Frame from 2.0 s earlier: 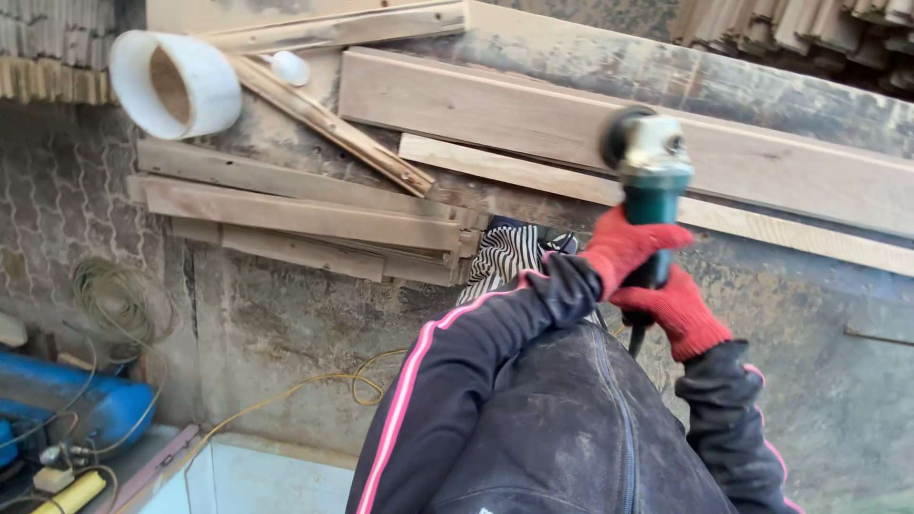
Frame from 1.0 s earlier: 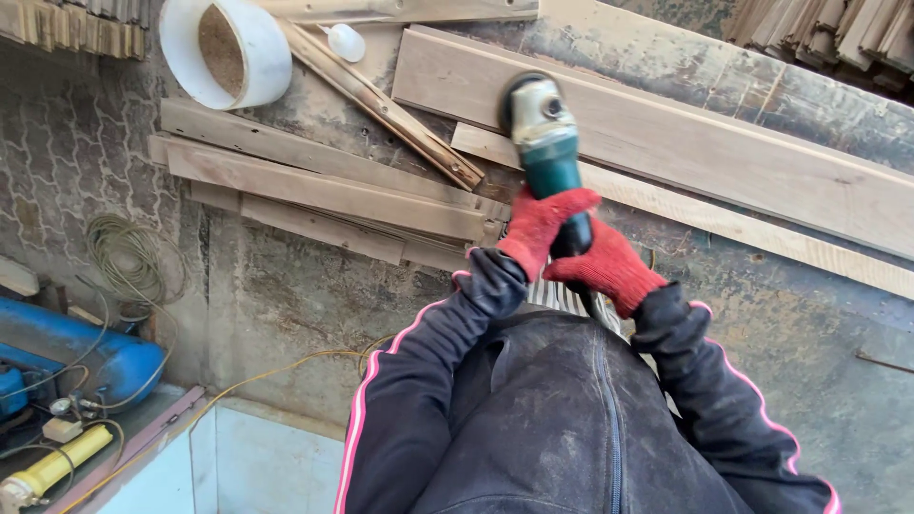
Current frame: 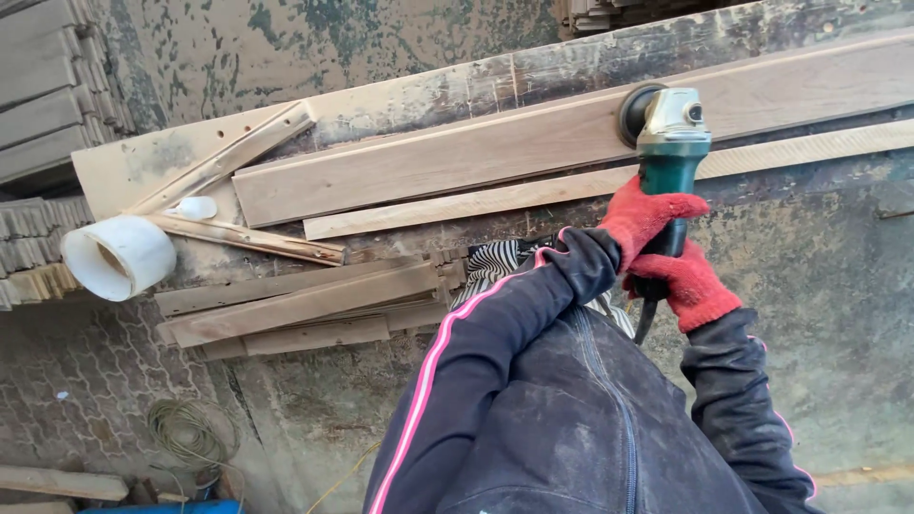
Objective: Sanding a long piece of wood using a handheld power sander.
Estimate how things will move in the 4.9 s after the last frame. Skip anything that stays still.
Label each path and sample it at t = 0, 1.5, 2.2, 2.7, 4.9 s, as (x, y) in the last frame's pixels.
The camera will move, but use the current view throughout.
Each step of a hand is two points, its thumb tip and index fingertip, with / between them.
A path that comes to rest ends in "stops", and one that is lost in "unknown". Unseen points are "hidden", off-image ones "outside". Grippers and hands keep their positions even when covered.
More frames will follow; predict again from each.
green handheld power sander: (668, 171) (480, 165) (453, 180) (248, 199) (849, 475)
long wide grooved wooden plank: (607, 127) (607, 127) (607, 127) (607, 127) outside
left hand: (695, 203)/(666, 184) (515, 190)/(500, 179) (487, 204)/(474, 191) (288, 193)/(287, 199) outside
right hand: (623, 266)/(641, 251) (487, 266)/(498, 247) (456, 279)/(468, 260) (282, 282)/(297, 248) (773, 460)/(802, 428)

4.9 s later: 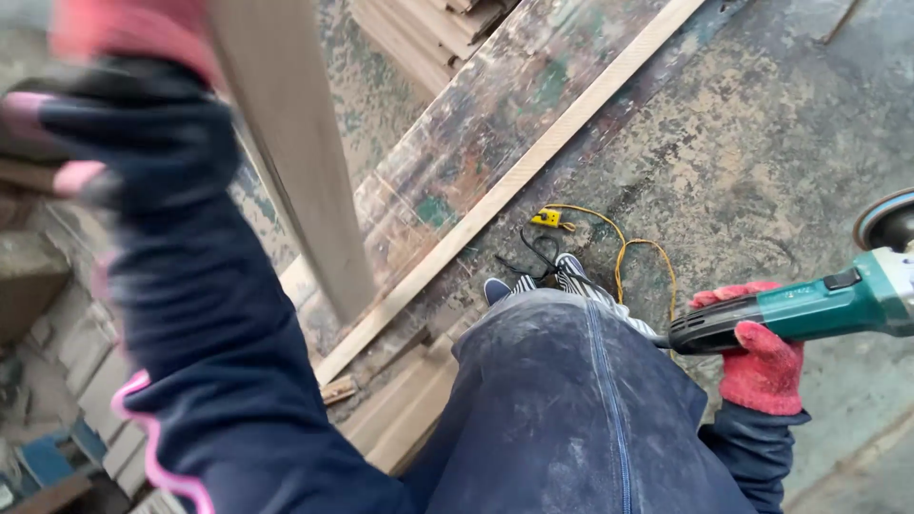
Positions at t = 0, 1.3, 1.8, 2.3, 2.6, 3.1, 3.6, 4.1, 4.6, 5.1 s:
green handheld power sander: (821, 304) (726, 228) (757, 213) (778, 204) (761, 190) (474, 242) (399, 278) (385, 282) (317, 352) (312, 358)
long wide grooved wooden plank: (271, 100) (458, 146) (415, 178) (429, 175) (458, 143) (454, 179) stops
left hand: (74, 82)/(85, 86) (445, 196)/(418, 190) (403, 227)/(407, 245) (413, 227)/(367, 197) (429, 210)/(382, 180) (501, 245)/(489, 227) (417, 270)/(418, 260) (406, 271)/(409, 262) (324, 337)/(334, 331) (317, 340)/(329, 334)
right hand: (741, 338)/(753, 289) (713, 254)/(695, 213) (703, 268)/(699, 228) (732, 263)/(714, 222) (726, 250)/(706, 208) (511, 306)/(497, 265) (423, 343)/(429, 309) (399, 343)/(408, 320) (341, 396)/(348, 371) (339, 391)/(349, 368)

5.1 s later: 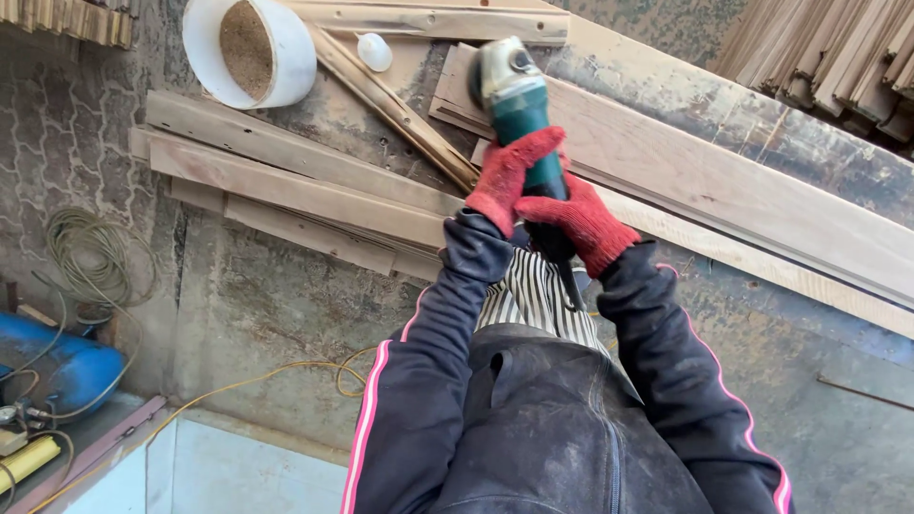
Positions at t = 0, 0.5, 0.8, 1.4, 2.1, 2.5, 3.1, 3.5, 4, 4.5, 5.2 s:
green handheld power sander: (523, 128) (711, 219) (715, 222) (500, 117) (507, 126) (686, 207) (552, 155) (536, 142) (766, 280) (577, 202) (483, 169)
left hand: (564, 135)/(548, 133) (743, 246)/(715, 227) (753, 243)/(723, 225) (538, 111)/(520, 114) (547, 131)/(530, 128) (724, 227)/(697, 212) (589, 161)/(568, 154) (572, 145)/(555, 142) (810, 312)/(778, 278) (613, 218)/(592, 204) (522, 173)/(510, 165)
right hand: (516, 209)/(531, 195) (662, 282)/(675, 279) (655, 292)/(681, 282) (505, 205)/(526, 184) (512, 219)/(533, 197) (645, 293)/(664, 282) (539, 246)/(559, 226) (534, 239)/(553, 211) (701, 344)/(712, 335) (558, 294)/(580, 274) (485, 270)/(508, 243)

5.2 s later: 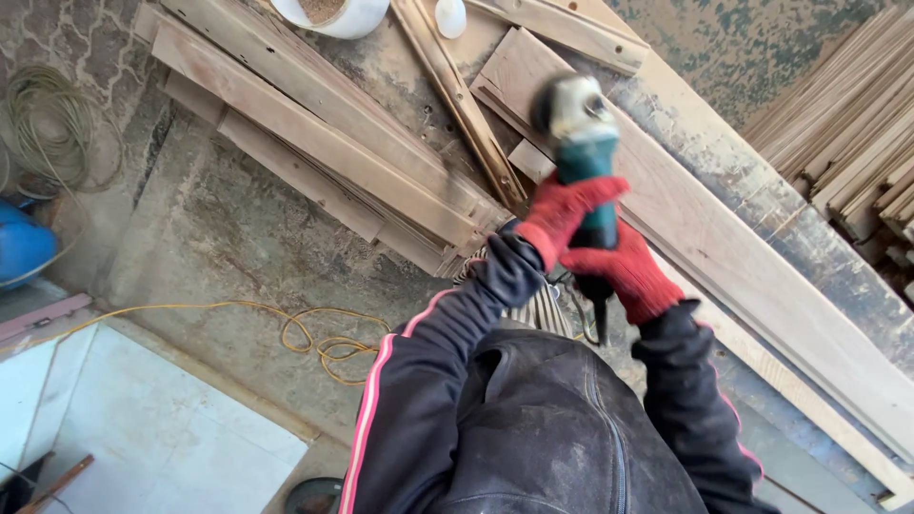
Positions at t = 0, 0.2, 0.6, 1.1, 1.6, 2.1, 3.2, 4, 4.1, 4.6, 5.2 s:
green handheld power sander: (586, 164) (615, 192) (535, 114) (669, 247) (584, 153) (601, 178) (524, 119) (536, 106) (543, 109) (538, 114) (722, 269)
left hand: (633, 181)/(606, 169) (651, 212)/(625, 196) (582, 121)/(550, 121) (707, 270)/(680, 249) (627, 164)/(600, 158) (639, 189)/(616, 178) (569, 119)/(544, 127) (578, 109)/(559, 112) (584, 110)/(564, 114) (577, 130)/(559, 120) (754, 301)/(726, 267)
right hand: (554, 263)/(577, 244) (574, 280)/(593, 268) (520, 219)/(540, 199) (625, 324)/(643, 313) (562, 252)/(580, 233) (574, 271)/(591, 251) (530, 220)/(547, 203) (529, 211)/(547, 196) (532, 213)/(550, 199) (536, 218)/(552, 202) (664, 337)/(677, 333)

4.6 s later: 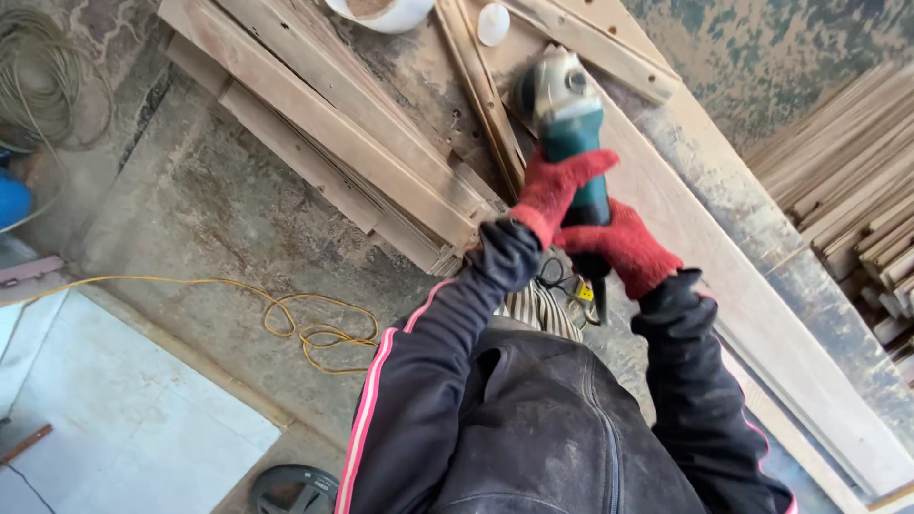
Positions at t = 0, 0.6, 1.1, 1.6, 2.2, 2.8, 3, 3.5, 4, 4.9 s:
green handheld power sander: (574, 143) (724, 309) (652, 198) (664, 189) (699, 281) (729, 299) (708, 278) (640, 210) (674, 243) (644, 192)
left hand: (613, 164)/(593, 151) (755, 343)/(727, 307) (685, 218)/(656, 198) (705, 212)/(670, 192) (738, 313)/(708, 286) (765, 336)/(730, 307) (742, 315)/(711, 287) (674, 241)/(648, 223) (707, 277)/(676, 256) (684, 224)/(653, 204)
right hand: (560, 243)/(574, 229) (664, 369)/(675, 366) (610, 284)/(625, 273) (625, 277)/(637, 269) (642, 352)/(654, 343) (661, 360)/(673, 354) (646, 348)/(660, 337) (609, 302)/(623, 286) (625, 327)/(638, 312) (608, 284)/(621, 265)

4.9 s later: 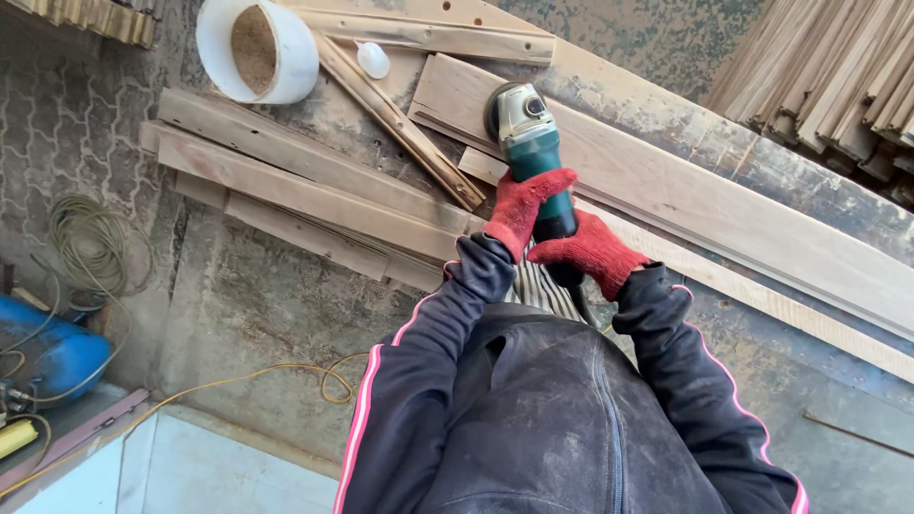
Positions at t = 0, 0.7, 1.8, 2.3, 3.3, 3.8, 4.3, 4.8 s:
green handheld power sander: (536, 163) (524, 163) (609, 215) (698, 254) (705, 235) (577, 165) (526, 122) (487, 116)
left hand: (584, 178)/(560, 168) (567, 179)/(542, 168) (649, 236)/(618, 218) (737, 288)/(707, 262) (723, 252)/(700, 227) (610, 182)/(589, 174) (561, 132)/(542, 130) (512, 124)/(507, 124)
right hand: (527, 260)/(544, 237) (514, 262)/(531, 237) (591, 314)/(605, 290) (647, 330)/(660, 324) (648, 291)/(659, 285) (550, 249)/(565, 235) (507, 206)/(525, 194) (487, 201)/(501, 184)

